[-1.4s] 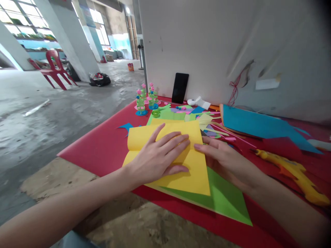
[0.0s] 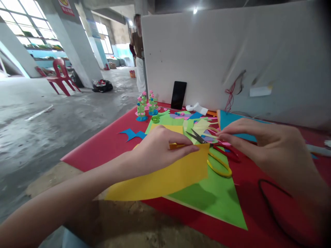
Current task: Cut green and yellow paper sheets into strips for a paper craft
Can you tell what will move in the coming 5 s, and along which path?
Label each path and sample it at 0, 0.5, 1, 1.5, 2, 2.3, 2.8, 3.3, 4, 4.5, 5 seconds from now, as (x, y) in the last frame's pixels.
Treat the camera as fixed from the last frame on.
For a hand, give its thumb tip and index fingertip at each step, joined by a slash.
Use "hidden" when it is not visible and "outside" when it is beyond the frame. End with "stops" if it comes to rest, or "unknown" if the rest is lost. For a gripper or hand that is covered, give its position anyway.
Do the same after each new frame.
yellow paper sheet: (165, 172) (172, 168) (194, 154) (198, 168) (209, 160) (202, 163) (196, 165) (192, 157) (212, 164) (194, 167) (194, 168)
left hand: (198, 149)/(195, 154) (200, 143)/(197, 150) (178, 141)/(176, 146) (181, 155)/(181, 159) (165, 135)/(171, 137) (179, 150)/(191, 149) (188, 157)/(189, 157) (182, 151)/(183, 151) (164, 136)/(166, 136) (187, 164)/(192, 159) (186, 160)/(189, 158)
right hand: (220, 139)/(218, 139) (218, 133)/(211, 140) (231, 127)/(226, 132) (204, 146)/(200, 140) (205, 147)/(202, 151) (196, 153)/(193, 157) (195, 156)/(194, 160) (199, 156)/(198, 160) (211, 149)/(209, 154) (195, 160)/(198, 167) (197, 160)/(196, 166)

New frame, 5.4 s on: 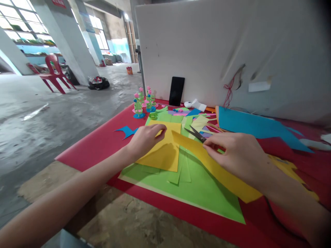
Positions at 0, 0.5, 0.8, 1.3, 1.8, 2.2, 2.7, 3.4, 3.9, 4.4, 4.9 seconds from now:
yellow paper sheet: (209, 162) (192, 164) (193, 166) (207, 159) (190, 155) (189, 159) (187, 135) (181, 150) (190, 149) (185, 130) (182, 151)
left hand: (163, 131)/(165, 130) (185, 160)/(187, 158) (182, 156)/(182, 155) (161, 130)/(163, 130) (180, 150)/(181, 150) (183, 154)/(182, 154) (167, 130)/(169, 131) (175, 147)/(178, 144) (175, 146)/(177, 142) (163, 127)/(165, 125) (176, 152)/(180, 147)
right hand: (209, 145)/(206, 149) (193, 157)/(194, 163) (193, 156)/(191, 160) (207, 143)/(204, 146) (200, 146)/(196, 147) (196, 152)/(191, 152) (219, 131)/(218, 132) (194, 147)/(189, 135) (202, 142)/(200, 143) (224, 127)/(226, 128) (190, 155)/(185, 148)

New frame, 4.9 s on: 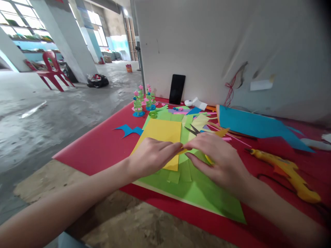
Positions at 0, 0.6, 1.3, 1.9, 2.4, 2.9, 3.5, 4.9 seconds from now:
yellow paper sheet: (184, 149) (187, 158) (177, 123) (168, 129) (167, 137) (166, 140) (167, 153) (171, 151)
left hand: (177, 151)/(181, 146) (178, 158)/(186, 153) (157, 117)/(161, 116) (160, 120)/(163, 117) (172, 146)/(169, 130) (169, 141)/(166, 130) (166, 129)/(167, 134) (185, 155)/(189, 137)
right hand: (192, 154)/(186, 147) (191, 155)/(190, 156) (218, 130)/(220, 132) (212, 125)/(209, 122) unknown

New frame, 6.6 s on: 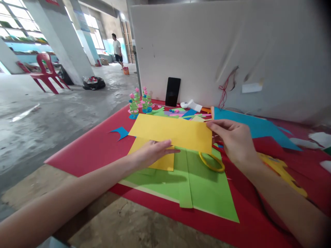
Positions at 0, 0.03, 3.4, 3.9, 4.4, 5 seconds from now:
yellow paper sheet: (173, 133) (171, 135) (148, 127) (136, 113) (127, 107) (123, 104)
scissors with red and yellow handles: (211, 155) (211, 155) hidden hidden (192, 161) (192, 163)
left hand: (172, 143)/(180, 140) (171, 139)/(181, 140) (151, 130)/(153, 118) (147, 129)/(148, 118) stops

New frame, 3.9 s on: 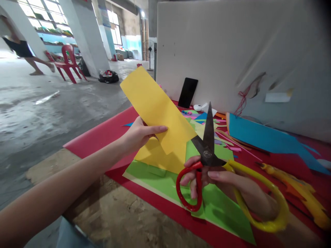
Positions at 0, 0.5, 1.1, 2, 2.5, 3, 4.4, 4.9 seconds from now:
yellow paper sheet: (158, 110) (150, 102) (148, 99) (146, 97) (145, 96) (151, 109) (212, 137) (214, 174)
scissors with red and yellow handles: hidden (216, 169) (215, 171) (216, 173) (213, 173) (222, 153) (235, 162) (235, 162)
left hand: (168, 128)/(168, 117) (168, 128)/(168, 118) (168, 127)/(167, 116) (166, 128)/(165, 118) (164, 125)/(163, 115) (169, 130)/(169, 125) (209, 125)/(214, 125) (198, 145)/(197, 145)

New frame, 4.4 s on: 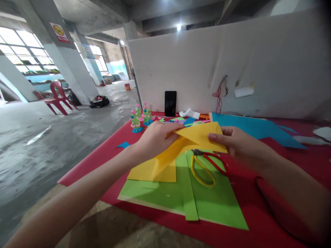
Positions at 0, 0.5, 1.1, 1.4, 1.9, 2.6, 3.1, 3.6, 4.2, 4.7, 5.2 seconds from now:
yellow paper sheet: (184, 143) (194, 174) (194, 190) (181, 187) (180, 190) (180, 192) (180, 192) (176, 188) (179, 165) (179, 160) (177, 161)
left hand: (180, 133)/(185, 132) (176, 152)/(177, 152) (175, 161)/(178, 155) (167, 150)/(167, 158) (167, 150)/(165, 161) (167, 151)/(166, 161) (167, 151)/(166, 161) (161, 148)/(159, 158) (165, 153)/(163, 164) (165, 151)/(165, 161) (162, 148)/(162, 157)
right hand: (205, 136)/(202, 133) (203, 131)/(199, 131) (194, 142)/(192, 143) (194, 143)/(198, 150) (195, 144)/(205, 155) (194, 144)/(205, 155) (194, 144)/(203, 154) (197, 143)/(194, 151) (194, 146)/(195, 152) (194, 146)/(192, 147) (197, 145)/(194, 149)

